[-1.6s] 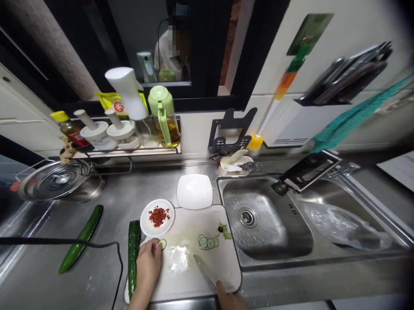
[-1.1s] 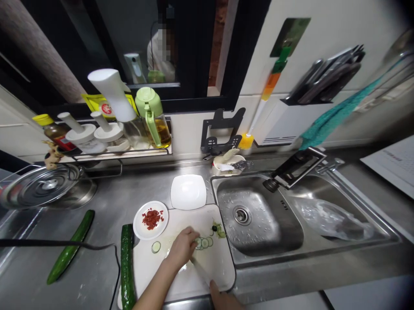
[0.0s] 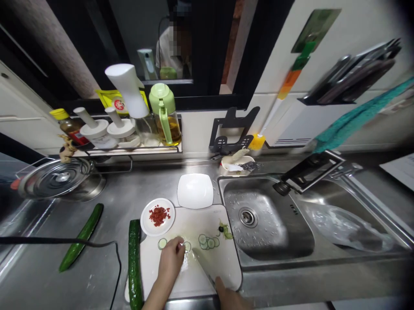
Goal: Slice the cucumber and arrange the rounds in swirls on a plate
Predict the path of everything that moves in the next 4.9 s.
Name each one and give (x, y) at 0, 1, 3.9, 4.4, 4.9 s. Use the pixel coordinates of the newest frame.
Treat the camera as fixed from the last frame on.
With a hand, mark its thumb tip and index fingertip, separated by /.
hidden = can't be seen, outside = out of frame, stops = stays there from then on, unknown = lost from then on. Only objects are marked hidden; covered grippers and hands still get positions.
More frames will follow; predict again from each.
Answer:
cucumber slice: (187, 246) (186, 247) (162, 244) stops
cucumber slice: hidden hidden (203, 241) (193, 241) (186, 245)
left hand: (181, 245)/(184, 245) (183, 250)/(185, 243) (198, 239)/(203, 240) (188, 242)/(191, 244) (181, 248)/(183, 241)
right hand: (230, 304)/(214, 279) (216, 302)/(203, 271) unknown

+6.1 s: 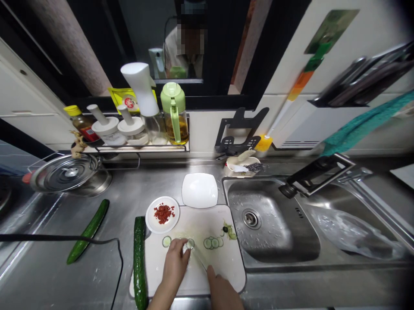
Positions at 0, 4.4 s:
cucumber slice: (190, 244) (167, 241)

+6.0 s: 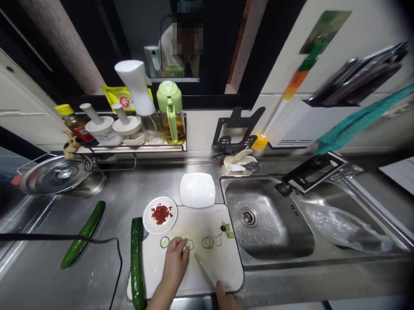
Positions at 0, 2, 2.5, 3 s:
cucumber slice: (190, 245) (165, 242) stops
cucumber slice: hidden (206, 243) (206, 242) (191, 241)
left hand: (187, 246)/(189, 240) (204, 241)/(210, 240) (202, 241)/(206, 243) (184, 242)/(187, 240)

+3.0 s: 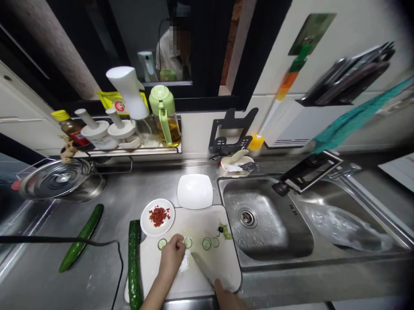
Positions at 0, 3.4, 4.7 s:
cucumber slice: (188, 243) (162, 245) (162, 245)
cucumber slice: (206, 245) (206, 244) (189, 245)
left hand: (180, 243)/(184, 242) (203, 246)/(207, 242) (185, 244)/(188, 241)

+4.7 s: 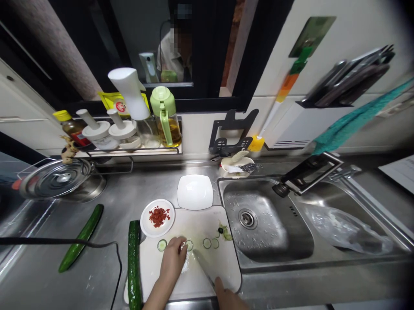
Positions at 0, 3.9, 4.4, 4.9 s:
cucumber slice: (189, 245) (162, 245) stops
cucumber slice: (207, 244) (208, 244) (191, 243) (187, 244)
left hand: (185, 245)/(188, 241) (204, 241)/(208, 242) (186, 241)/(190, 238) (185, 248)/(187, 240)

